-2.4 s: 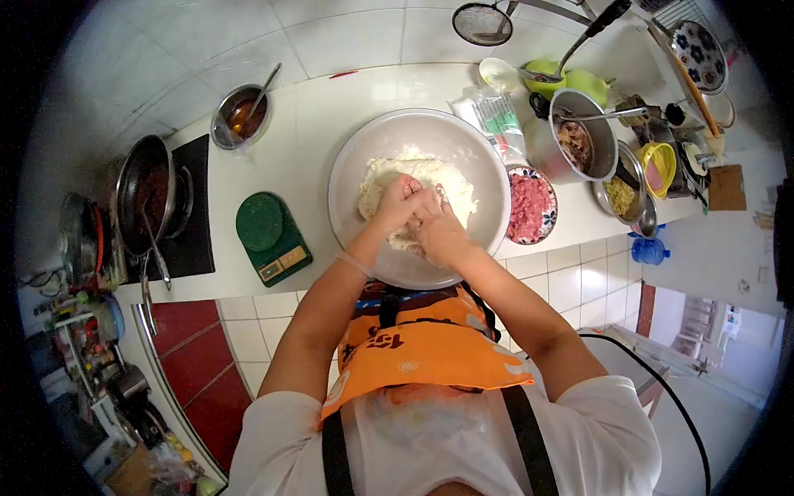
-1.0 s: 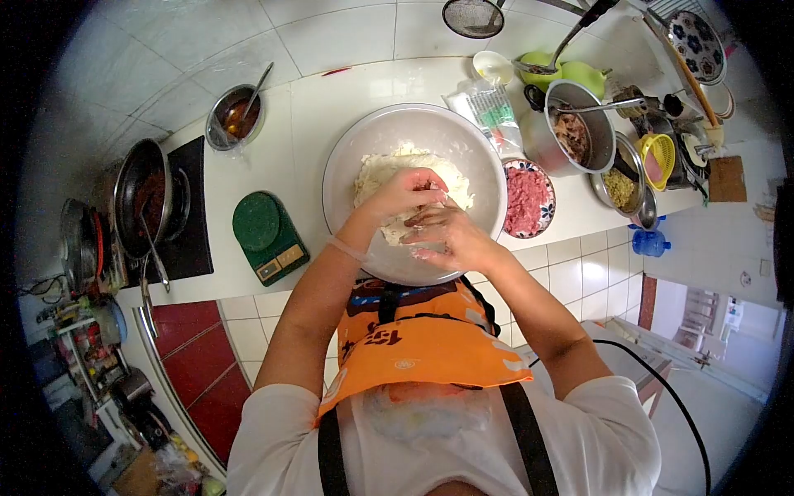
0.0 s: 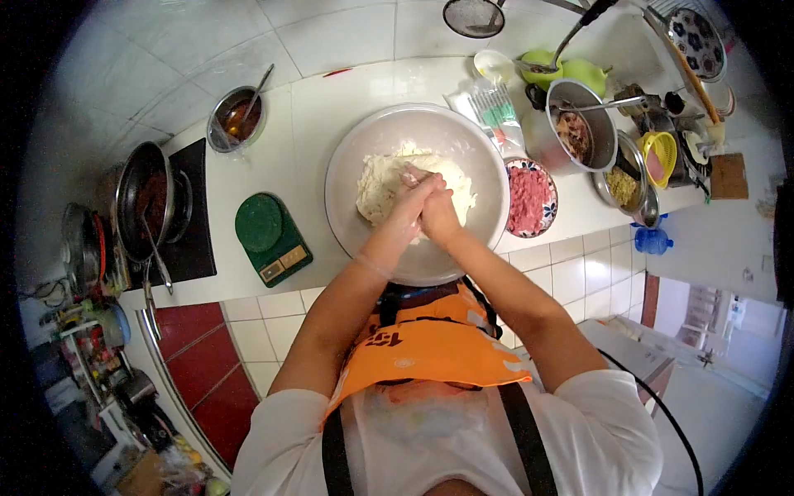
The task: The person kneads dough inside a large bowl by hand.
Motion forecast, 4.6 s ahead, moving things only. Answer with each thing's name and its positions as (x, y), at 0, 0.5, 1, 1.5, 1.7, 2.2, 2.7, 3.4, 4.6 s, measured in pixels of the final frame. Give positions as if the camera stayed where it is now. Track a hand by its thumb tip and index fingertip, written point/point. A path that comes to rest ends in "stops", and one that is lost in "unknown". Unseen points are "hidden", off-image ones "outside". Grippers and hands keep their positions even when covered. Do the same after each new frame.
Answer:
left hand: (436, 175)/(442, 178) (409, 152)/(413, 174) (418, 178)/(415, 181) (381, 149)/(389, 163) (431, 187)/(426, 187) (419, 182)/(422, 189) (426, 184)/(428, 194) (396, 169)/(379, 156) (431, 205)/(423, 180)
right hand: (415, 199)/(412, 179) (413, 197)/(412, 178) (421, 211)/(411, 183) (414, 228)/(399, 208) (423, 209)/(419, 191) (425, 202)/(425, 186) (422, 198)/(422, 171) (437, 186)/(448, 190) (430, 189)/(425, 172)

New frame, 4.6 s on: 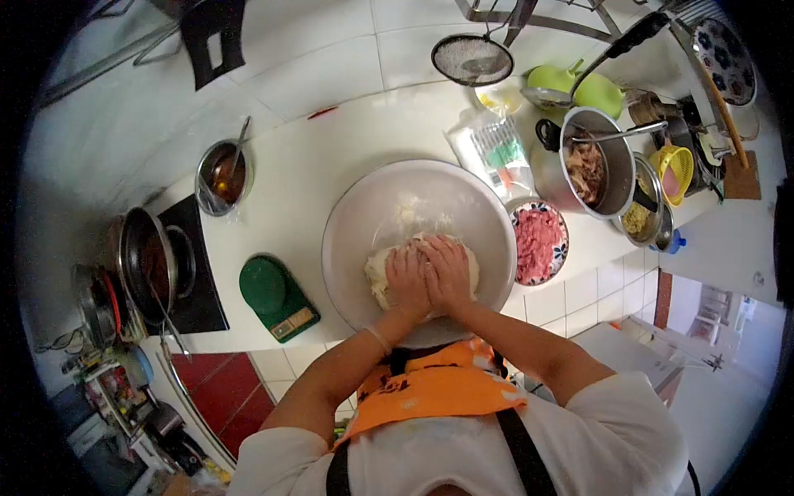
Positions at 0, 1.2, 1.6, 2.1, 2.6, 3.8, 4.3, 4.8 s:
lump of white dough: (422, 273) (420, 283) (419, 256) (418, 291) (417, 270) (411, 268) (418, 258) (414, 292)
left hand: (432, 274)/(423, 247) (439, 283)/(432, 263) (432, 214)/(427, 203) (438, 252)/(427, 257) (434, 262)/(430, 245) (426, 247)/(384, 221) (450, 250)/(411, 211) (429, 237)/(423, 236)
right hand: (430, 264)/(424, 244) (426, 282)/(426, 261) (428, 206)/(434, 196) (448, 239)/(454, 238) (429, 263)/(425, 241) (444, 217)/(446, 220) (423, 193)/(439, 197) (419, 293)/(425, 268)

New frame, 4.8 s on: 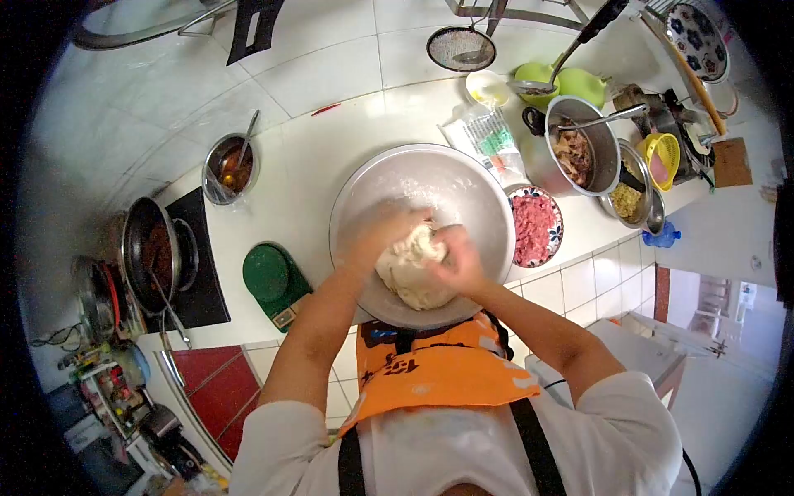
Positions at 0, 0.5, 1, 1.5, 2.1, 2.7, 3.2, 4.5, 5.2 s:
lump of white dough: (417, 264) (416, 241) (419, 249) (416, 256) (421, 230) (415, 264) (417, 231) (426, 230) (428, 259)
left hand: (429, 213)/(423, 216) (427, 230)/(420, 205) (417, 185)/(413, 187) (437, 263)/(429, 246) (441, 193)/(435, 182) (436, 269)/(430, 255) (448, 198)/(447, 188) (435, 217)/(422, 183) (438, 223)/(428, 226)
right hand: (422, 264)/(426, 239) (431, 220)/(430, 203) (430, 198)/(430, 198) (422, 263)/(423, 240) (441, 182)/(442, 174) (417, 273)/(417, 252) (450, 190)/(445, 181) (433, 182)/(444, 179) (452, 227)/(455, 215)

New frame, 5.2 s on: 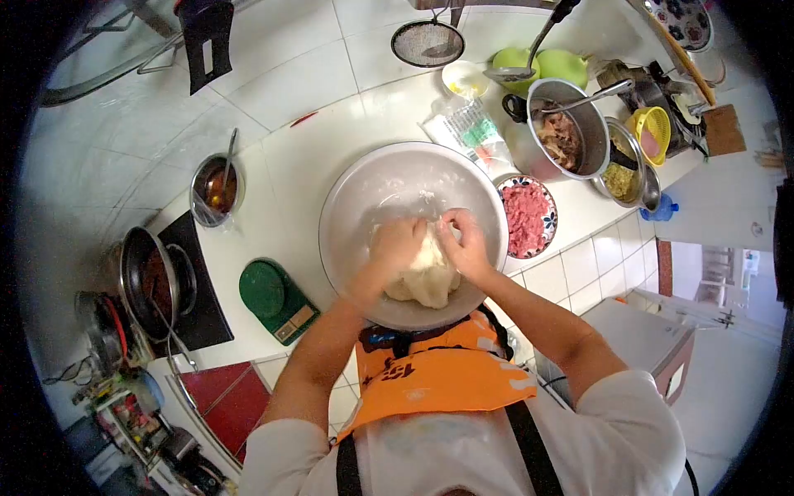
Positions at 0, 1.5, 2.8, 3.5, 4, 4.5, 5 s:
lump of white dough: (418, 262) (415, 252) (411, 251) (406, 267) (409, 256) (411, 242) (392, 239)
left hand: (425, 224)/(416, 228) (424, 257)/(415, 234) (422, 246)/(415, 229) (411, 202)/(413, 212) (423, 251)/(417, 235) (409, 185)/(408, 187) (365, 242)/(380, 244)
right hand: (439, 227)/(441, 214) (418, 247)/(414, 229) (416, 246)/(414, 228) (416, 237)/(421, 231) (418, 253)/(415, 231) (417, 194)/(414, 187) (413, 251)/(391, 213)

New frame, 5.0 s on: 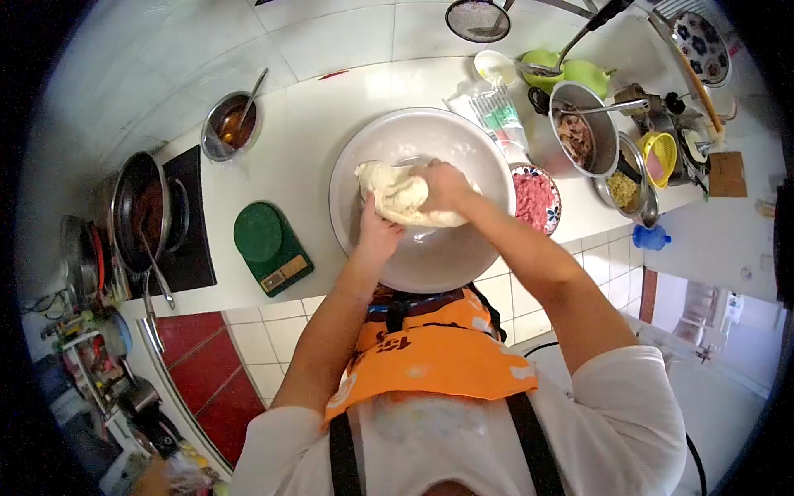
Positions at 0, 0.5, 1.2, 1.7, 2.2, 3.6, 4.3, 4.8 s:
lump of white dough: (404, 197) (430, 202) (425, 195) (427, 226) (428, 196) (423, 195) (423, 235) (420, 195)
left hand: (376, 196)/(389, 204) (451, 182)/(433, 148) (436, 172)/(422, 139) (439, 201)/(429, 199) (434, 180)/(431, 158) (433, 159)/(430, 152) (433, 230)/(425, 214) (427, 149)/(422, 147)
right hand: (425, 210)/(409, 170) (449, 206)/(459, 184) (426, 151)/(444, 154) (438, 214)/(453, 189) (441, 163)/(437, 152) (432, 150)/(435, 139) (433, 227)/(433, 214) (431, 147)/(433, 151)

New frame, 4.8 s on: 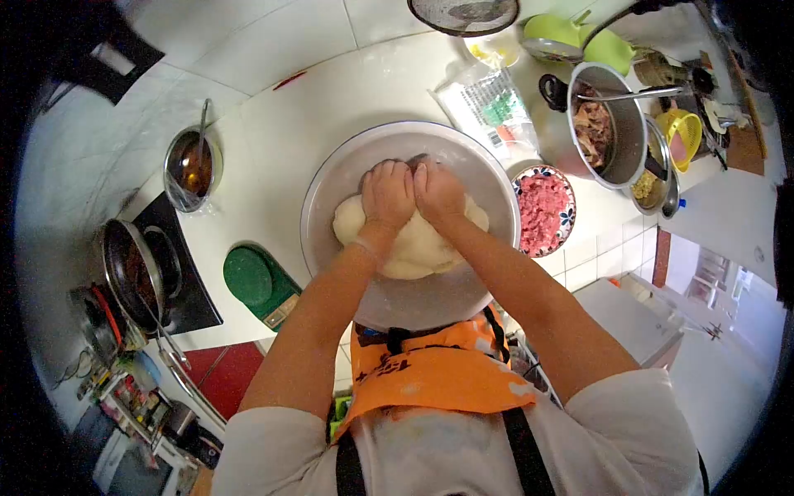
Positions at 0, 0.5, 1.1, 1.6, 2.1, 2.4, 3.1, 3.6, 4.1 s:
left hand: (412, 170)/(407, 165) (363, 194)/(413, 187) (357, 205)/(386, 230) (449, 275)/(409, 235) (455, 301)/(417, 238) (469, 340)/(436, 268) (470, 341)/(428, 284) (465, 322)/(421, 265) (459, 348)/(414, 280)
right hand: (417, 166)/(421, 168) (389, 246)/(421, 181) (393, 257)/(389, 247) (411, 228)/(389, 209) (432, 207)/(400, 205) (459, 199)/(424, 188) (450, 201)/(422, 182) (441, 220)/(415, 198) (436, 219)/(409, 200)

